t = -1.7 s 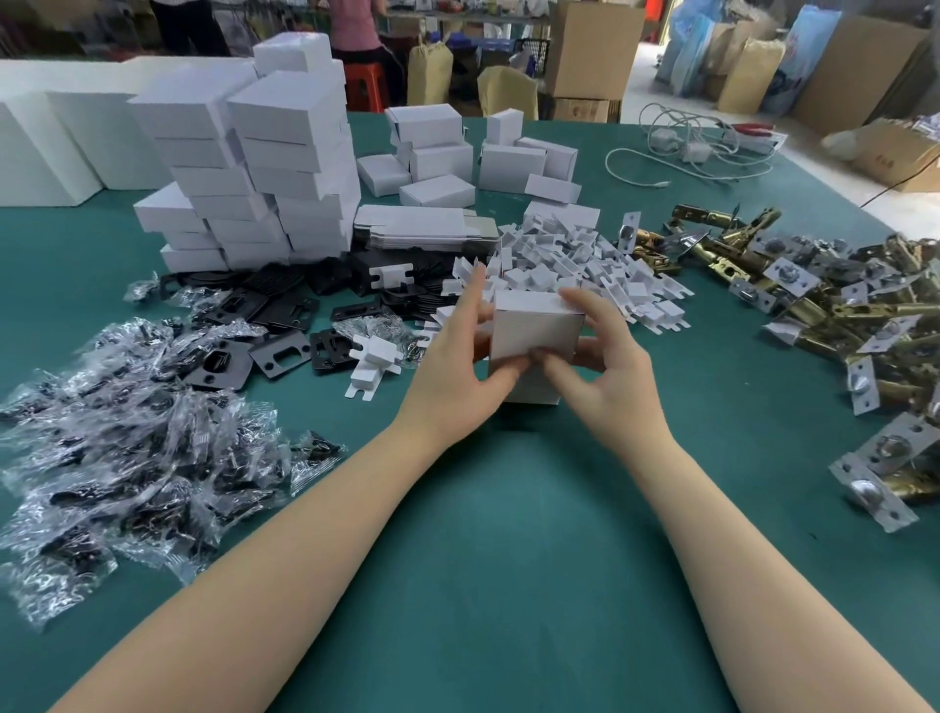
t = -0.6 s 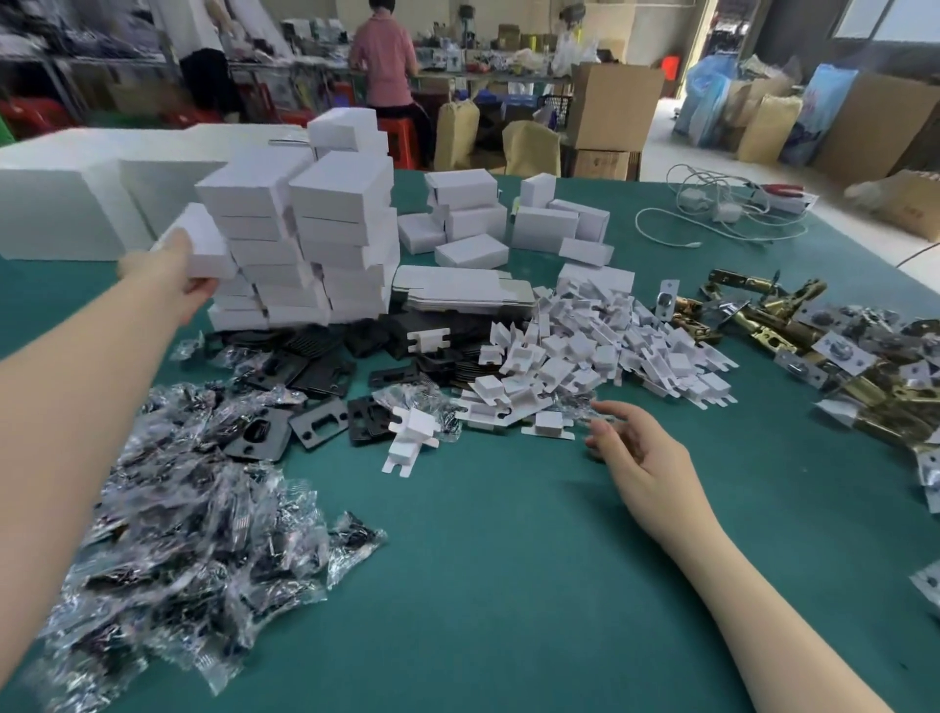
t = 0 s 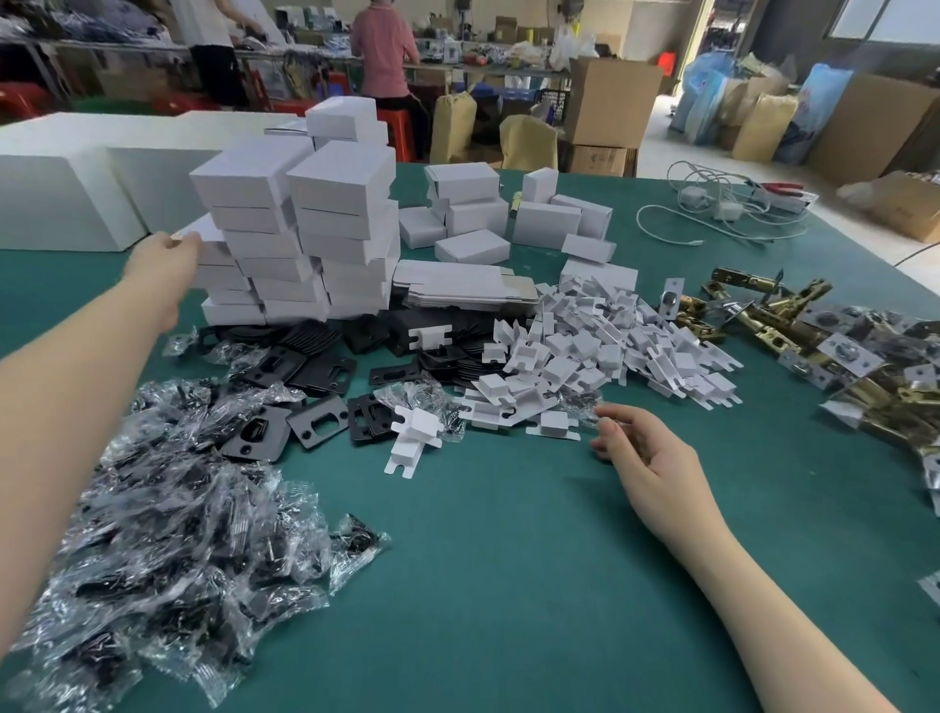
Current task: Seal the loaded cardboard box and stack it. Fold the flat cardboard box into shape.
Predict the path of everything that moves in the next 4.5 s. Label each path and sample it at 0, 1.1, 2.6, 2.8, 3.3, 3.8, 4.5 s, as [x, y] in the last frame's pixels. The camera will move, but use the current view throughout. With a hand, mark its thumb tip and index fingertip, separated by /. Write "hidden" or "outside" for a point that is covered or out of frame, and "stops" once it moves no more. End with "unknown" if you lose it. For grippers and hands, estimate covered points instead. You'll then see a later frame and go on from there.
folding white cardboard box: [460, 276] [473, 277] [572, 336] [597, 351] [606, 375] [614, 390] [606, 432]
left hand: [187, 230]/[189, 248] [441, 291]/[446, 304] [561, 414]/[539, 353] [565, 416]/[555, 355] [574, 431]/[573, 354] [631, 463]/[580, 376] [584, 443]/[559, 378]
right hand: [601, 422]/[592, 414] [584, 440]/[583, 431] [588, 433]/[597, 411] [590, 433]/[622, 373] [629, 435]/[639, 379] [647, 435]/[640, 384] [643, 399]/[617, 440]

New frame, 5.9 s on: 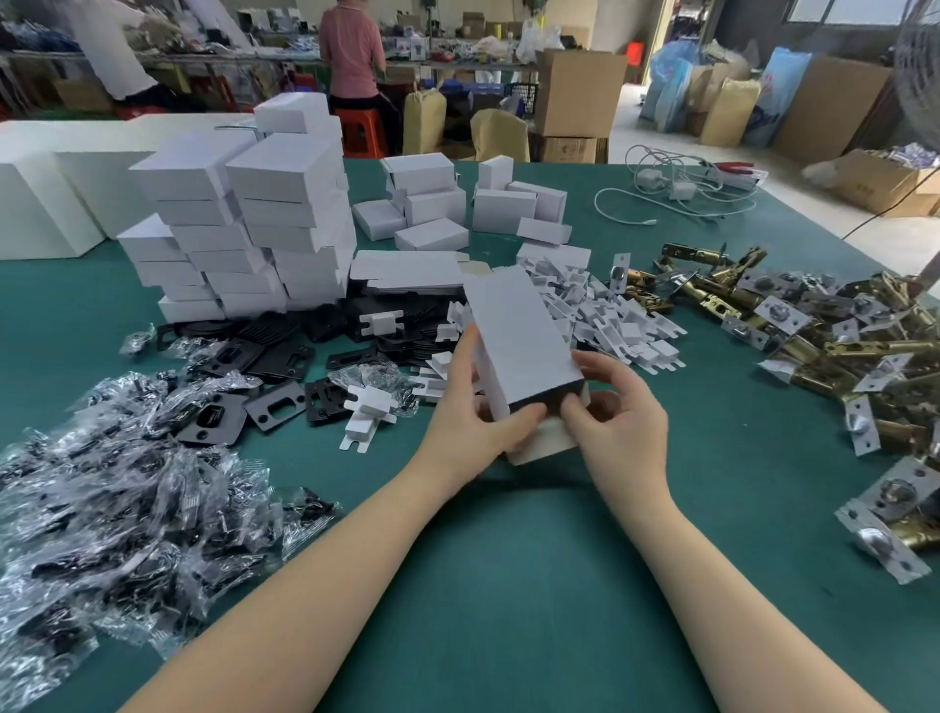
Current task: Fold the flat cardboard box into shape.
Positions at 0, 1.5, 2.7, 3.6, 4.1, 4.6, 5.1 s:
folding white cardboard box: [523, 350] [512, 361] [537, 370] [537, 350] [534, 389] [521, 383] [519, 384]
left hand: [543, 407]/[488, 322] [489, 368]/[484, 348] [529, 388]/[528, 384] [566, 429]/[555, 368] [533, 441]/[522, 343] [527, 430]/[512, 340] [523, 434]/[510, 343]
right hand: [568, 397]/[573, 351] [547, 418]/[528, 391] [564, 379]/[574, 366] [575, 381]/[611, 356] [584, 359]/[584, 323] [579, 370]/[589, 331] [572, 369]/[578, 333]

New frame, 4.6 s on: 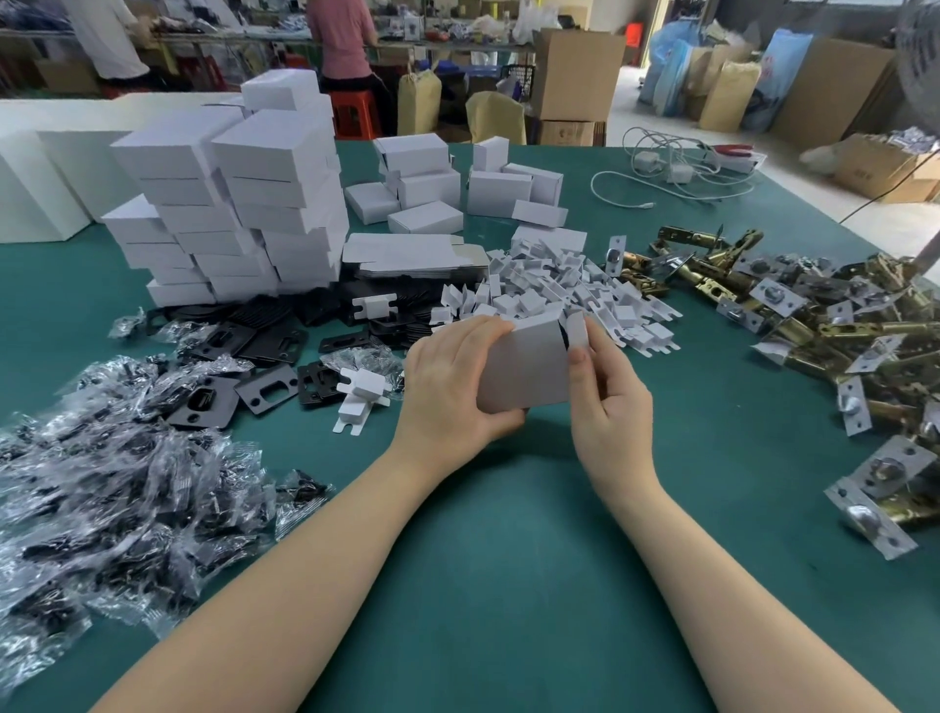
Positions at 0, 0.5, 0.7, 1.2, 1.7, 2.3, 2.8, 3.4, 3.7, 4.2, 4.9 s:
folding white cardboard box: [514, 365] [512, 365] [513, 366] [510, 364] [508, 353] [501, 348] [512, 354] [529, 376] [609, 316] [531, 343] [520, 341]
left hand: [520, 411]/[506, 321] [517, 415]/[504, 324] [518, 416]/[504, 325] [519, 410]/[505, 324] [519, 397]/[489, 313] [517, 390]/[482, 306] [522, 398]/[492, 310] [525, 396]/[533, 332] [541, 385]/[465, 292] [508, 364]/[496, 321] [498, 387]/[498, 352]
right hand: [573, 351]/[583, 311] [566, 349]/[572, 312] [570, 349]/[573, 317] [566, 352]/[566, 322] [549, 362]/[549, 313] [549, 365]/[562, 322] [539, 367]/[558, 309] [560, 402]/[563, 308] [564, 357]/[595, 313] [558, 373]/[552, 334] [539, 398]/[531, 345]

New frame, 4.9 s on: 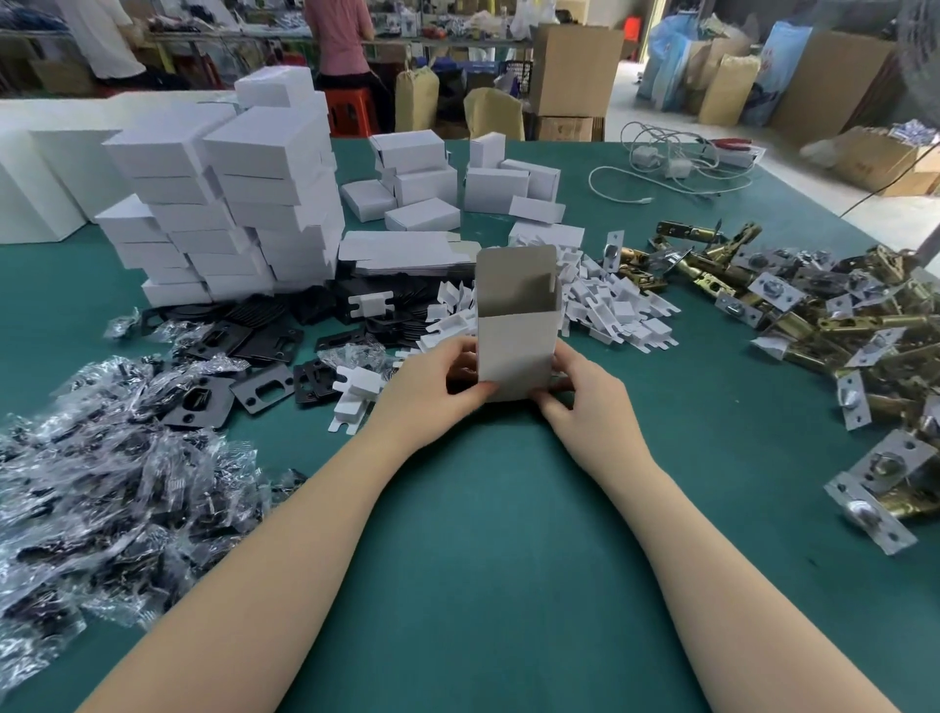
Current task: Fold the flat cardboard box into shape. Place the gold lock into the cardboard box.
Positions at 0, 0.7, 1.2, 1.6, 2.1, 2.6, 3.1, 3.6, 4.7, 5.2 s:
gold door latch: [778, 294] [778, 294] [771, 287] [736, 339] [709, 357] [703, 356] [680, 303] [525, 273] hidden hidden
right hand: [537, 395]/[528, 342] [794, 359]/[787, 360] [795, 299]/[805, 299] [731, 346]/[740, 352] [704, 322]/[749, 349] [696, 319]/[716, 326] [699, 285]/[703, 281] [531, 220]/[539, 224] [601, 331]/[612, 306] [596, 314]/[594, 302]

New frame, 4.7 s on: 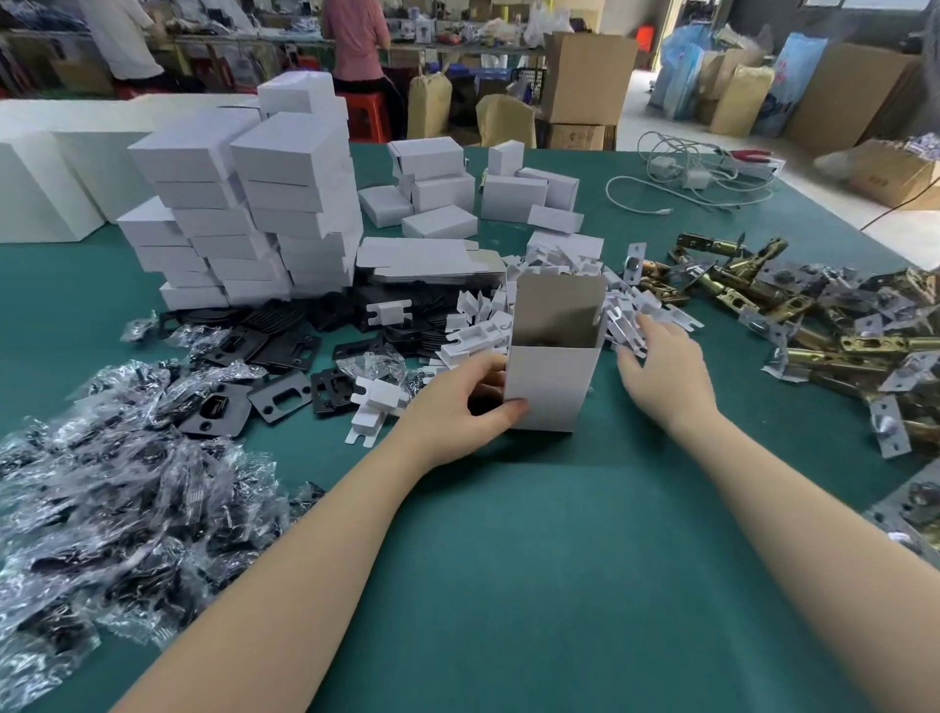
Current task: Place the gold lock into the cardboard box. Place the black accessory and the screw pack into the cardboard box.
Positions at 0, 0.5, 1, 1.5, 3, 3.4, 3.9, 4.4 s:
small white plastic insert: hidden hidden [634, 325] [646, 368] hidden hidden hidden hidden
black strike plate: hidden hidden hidden hidden hidden hidden [316, 319] [306, 288]
left hand: [525, 406]/[532, 365] [528, 402]/[530, 368] [528, 401]/[532, 367] [527, 401]/[532, 365] [347, 309]/[365, 298] [298, 356]/[308, 341] [303, 292]/[298, 289] [297, 269]/[292, 271]
right hand: [624, 345]/[636, 320] [619, 328]/[616, 315] [666, 360]/[631, 335] [649, 364]/[642, 348] [544, 402]/[560, 351] stops

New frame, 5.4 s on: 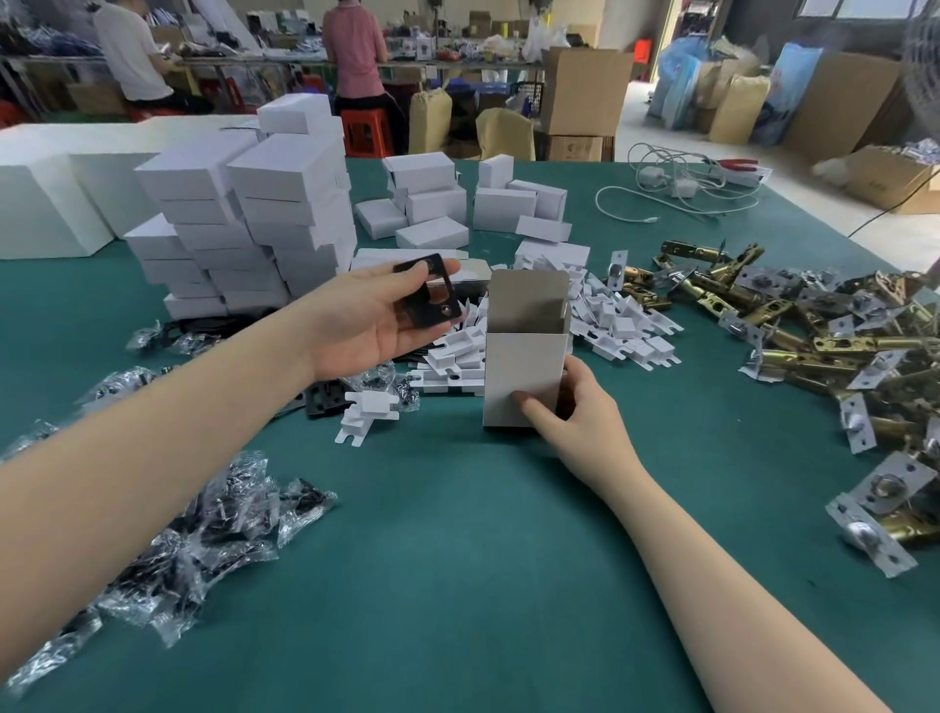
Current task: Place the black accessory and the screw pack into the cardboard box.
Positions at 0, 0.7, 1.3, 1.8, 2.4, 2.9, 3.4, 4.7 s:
black strike plate: [429, 291] [485, 274] [543, 315] hidden hidden hidden hidden hidden
clear screw pack: hidden hidden hidden hidden hidden [231, 377] [223, 379] [551, 330]
left hand: [428, 269]/[457, 268] [487, 276]/[494, 265] [543, 302]/[549, 299] [524, 331]/[531, 334] [343, 389]/[318, 383] [225, 415]/[206, 372] [206, 375]/[196, 379] [522, 315]/[546, 319]

